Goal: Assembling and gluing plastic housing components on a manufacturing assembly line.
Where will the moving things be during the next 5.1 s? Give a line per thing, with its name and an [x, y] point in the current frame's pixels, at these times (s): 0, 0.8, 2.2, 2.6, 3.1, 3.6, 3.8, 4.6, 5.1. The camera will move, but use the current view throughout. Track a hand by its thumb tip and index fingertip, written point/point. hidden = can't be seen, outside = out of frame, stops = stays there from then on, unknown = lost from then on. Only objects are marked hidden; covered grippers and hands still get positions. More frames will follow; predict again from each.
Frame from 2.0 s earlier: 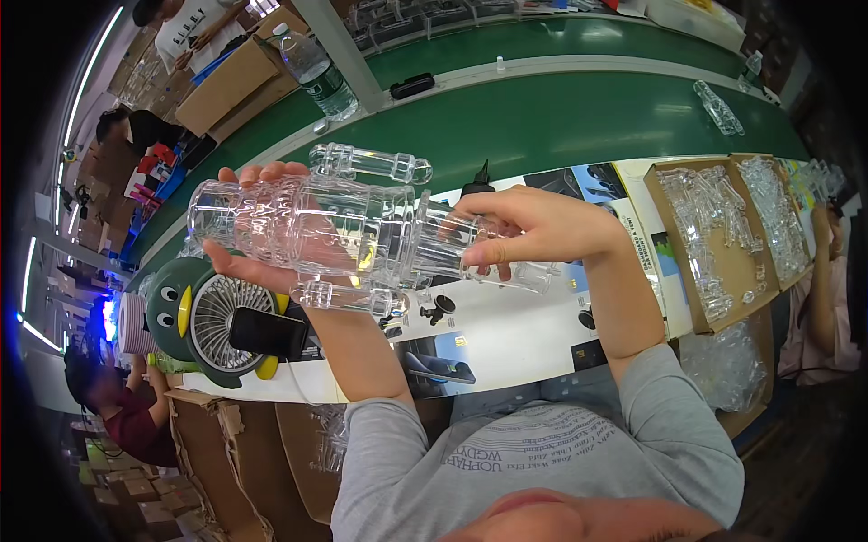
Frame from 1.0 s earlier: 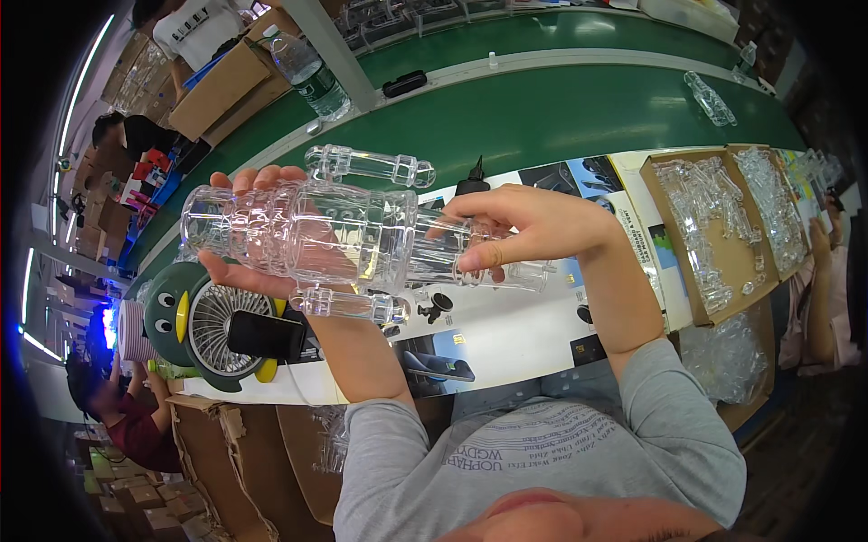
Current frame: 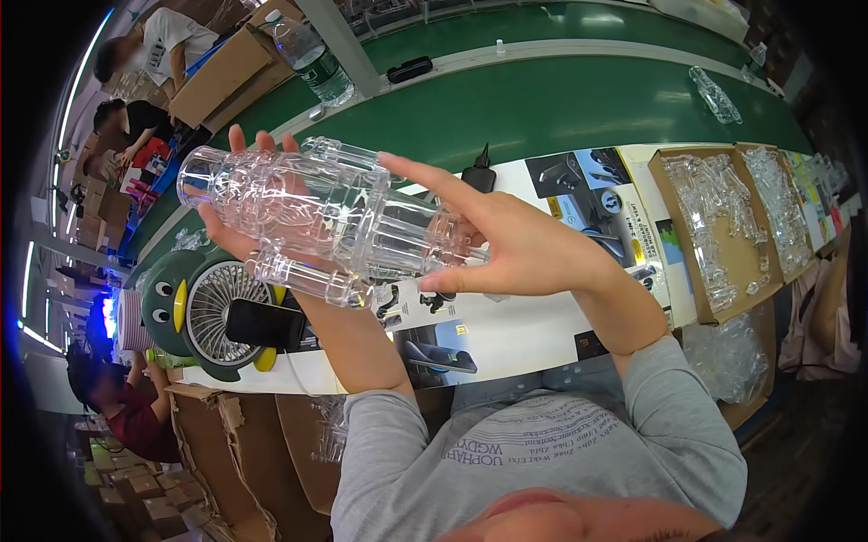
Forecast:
clear plastic nutcracker figure: [332, 217] [332, 233] [332, 237] [330, 244] [308, 254] [314, 292] [318, 286] [387, 143] [547, 109]
left hand: [197, 209]/[228, 142] [195, 236]/[229, 160] [207, 192]/[205, 177] [198, 208]/[204, 180] [167, 253]/[191, 178] [164, 357]/[146, 244] [168, 370]/[148, 255] [199, 230]/[152, 217] [172, 277]/[147, 260]
right hand: [434, 290]/[398, 155] [437, 300]/[377, 196] [400, 271]/[376, 190] [393, 277]/[369, 198] [410, 311]/[380, 181] [433, 293]/[404, 256] [427, 284]/[396, 244] [484, 157]/[472, 110] [597, 120]/[582, 95]

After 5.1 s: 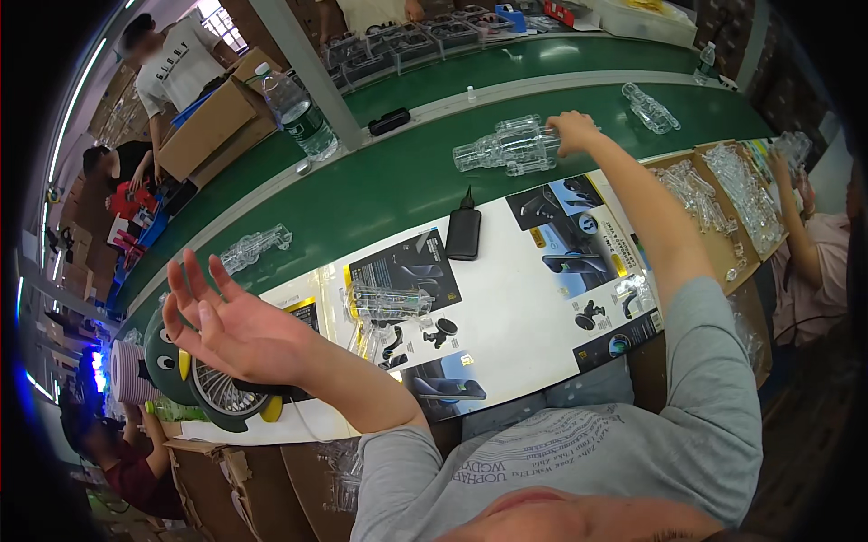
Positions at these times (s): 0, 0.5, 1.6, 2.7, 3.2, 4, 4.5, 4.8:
clear plastic nutcracker figure: [522, 146] [508, 139] [504, 156] stops
clear plastic legs piece with round rim: [391, 302] [391, 302] [406, 239] [423, 258] [439, 258] [447, 262] stops
black glue bottle with nozzle: [464, 232] [464, 232] [551, 194] [544, 213] stops
left hand: [195, 311]/[166, 294] [253, 241]/[248, 222] [401, 249]/[393, 239] [436, 268]/[412, 242] [454, 267]/[428, 237] [464, 271]/[436, 239] stops
right hand: [567, 151]/[551, 129] [545, 140]/[527, 122] [539, 193]/[532, 178] [542, 208]/[535, 204] [546, 217]/[530, 196] [545, 218]/[526, 201] [546, 213]/[528, 199] [548, 211]/[529, 197]

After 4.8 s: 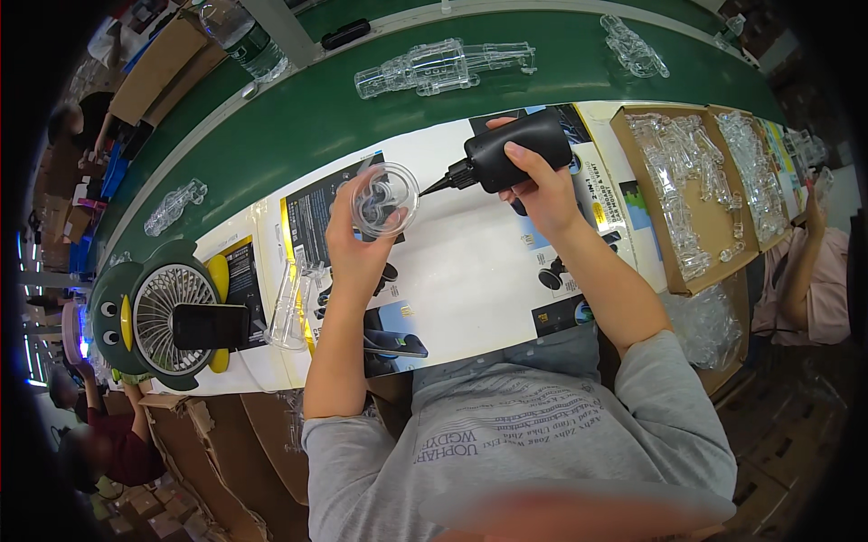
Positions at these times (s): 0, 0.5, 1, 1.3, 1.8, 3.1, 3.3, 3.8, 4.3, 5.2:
clear plastic legs piece with round rim: [384, 201] [385, 201] [383, 201] [386, 201] [383, 195] [386, 196] [386, 196] [388, 201] [392, 216] [403, 247]
left hand: [403, 211]/[375, 172] [401, 211]/[380, 171] [391, 211]/[367, 176] [391, 209]/[374, 178] [387, 209]/[367, 177] [366, 209]/[357, 177] [364, 207]/[361, 177] [369, 208]/[366, 179] [375, 216]/[377, 188] [391, 245]/[401, 215]

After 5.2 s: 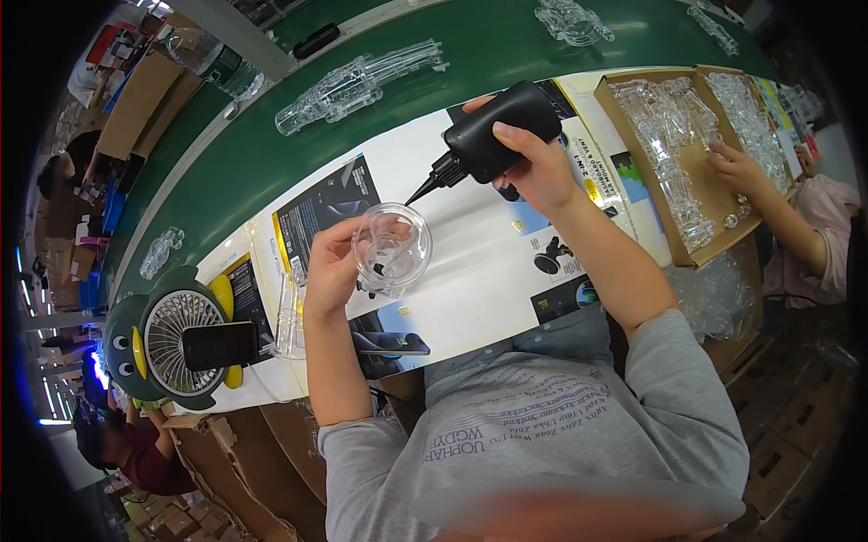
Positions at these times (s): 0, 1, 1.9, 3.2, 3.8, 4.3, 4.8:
clear plastic legs piece with round rim: [391, 249] [394, 255] [409, 277] [420, 281] [373, 227] [378, 203] [514, 77]
black glue bottle with nozzle: [499, 133] [498, 136] [493, 147] [490, 156] [490, 109] [462, 140] [462, 140]
left hand: [377, 249]/[385, 217] [379, 251]/[391, 224] [396, 269]/[411, 247] [403, 274]/[419, 256] [361, 220]/[369, 198] [363, 216]/[341, 191] [363, 193]/[359, 183]
right hand: [499, 126]/[473, 109] [497, 131]/[471, 110] [492, 144]/[460, 123] [486, 156]/[453, 137] [480, 126]/[475, 89] [422, 226]/[410, 165] [516, 46]/[510, 48]

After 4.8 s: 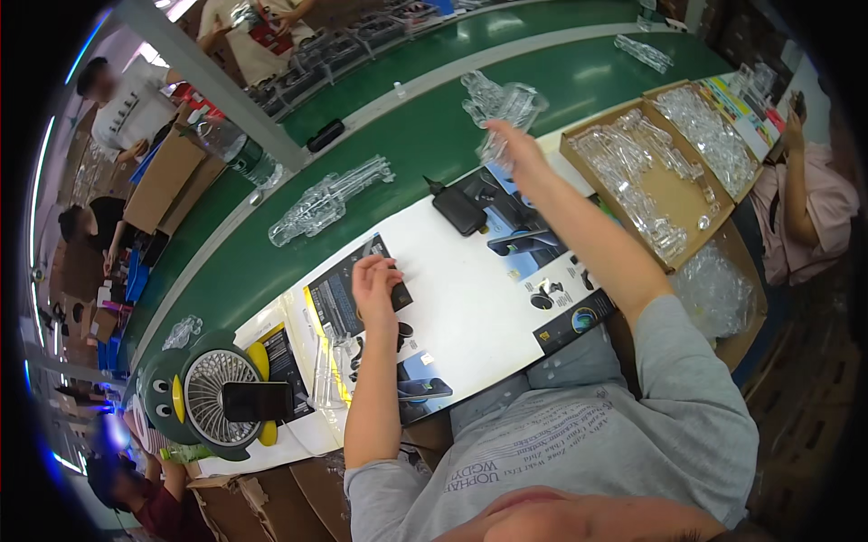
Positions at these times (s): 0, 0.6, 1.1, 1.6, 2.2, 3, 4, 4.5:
clear plastic legs piece with round rim: [499, 149] [530, 84] [450, 233] [436, 297] [429, 290] [434, 295] [449, 236] [451, 261]
clear plastic torso with head and arms: [502, 102] [502, 97] [404, 194] [388, 250] [389, 247] [384, 246] [336, 261] [347, 259]
left hand: [388, 261]/[384, 253] [423, 253]/[423, 248] [397, 250]/[402, 235] [372, 250]/[396, 237] [378, 246]/[399, 235] [378, 246]/[398, 234] [332, 266]/[347, 248] [345, 267]/[333, 246]
right hand: [496, 122]/[493, 124] [509, 81]/[504, 83] [457, 251]/[446, 222] [458, 278]/[432, 271] [457, 274]/[428, 263] [459, 283]/[431, 272] [456, 261]/[447, 233] [452, 275]/[452, 256]

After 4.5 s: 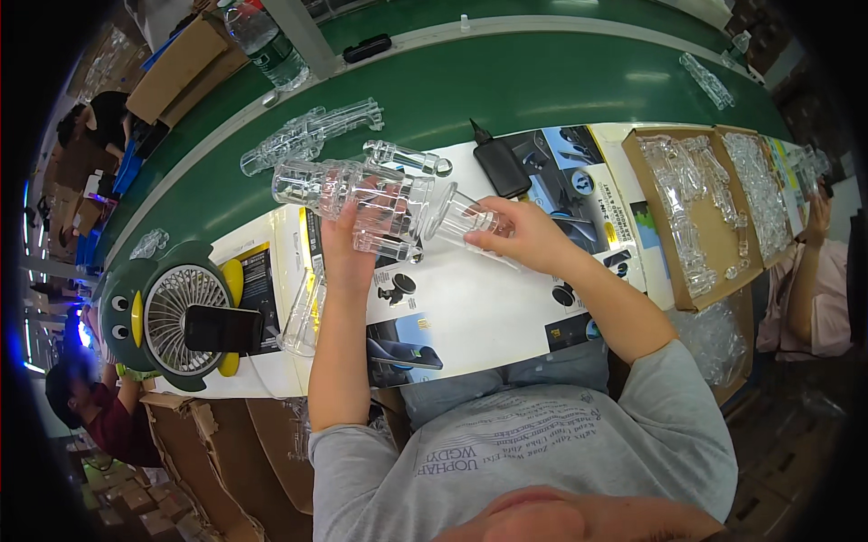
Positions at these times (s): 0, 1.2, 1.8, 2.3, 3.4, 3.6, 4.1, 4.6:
clear plastic legs piece with round rim: [472, 224] [467, 228] [467, 235] [461, 283] [465, 294] [467, 293] [469, 283] [540, 205]
clear plastic torso with head and arms: [359, 196] [379, 204] [374, 207] [359, 235] [363, 245] [365, 244] [369, 234] [442, 204]
left hand: [350, 202]/[340, 174] [372, 207]/[372, 180] [363, 212]/[359, 182] [310, 223]/[332, 174] [312, 230]/[331, 201] [316, 227]/[342, 200] [317, 222]/[338, 185] [412, 219]/[403, 178]
right hand: [470, 241]/[473, 218] [469, 253]/[474, 224] [462, 256]/[468, 229] [464, 313]/[440, 283] [465, 322]/[449, 275] [469, 323]/[448, 280] [463, 311]/[452, 255] [544, 227]/[533, 180]

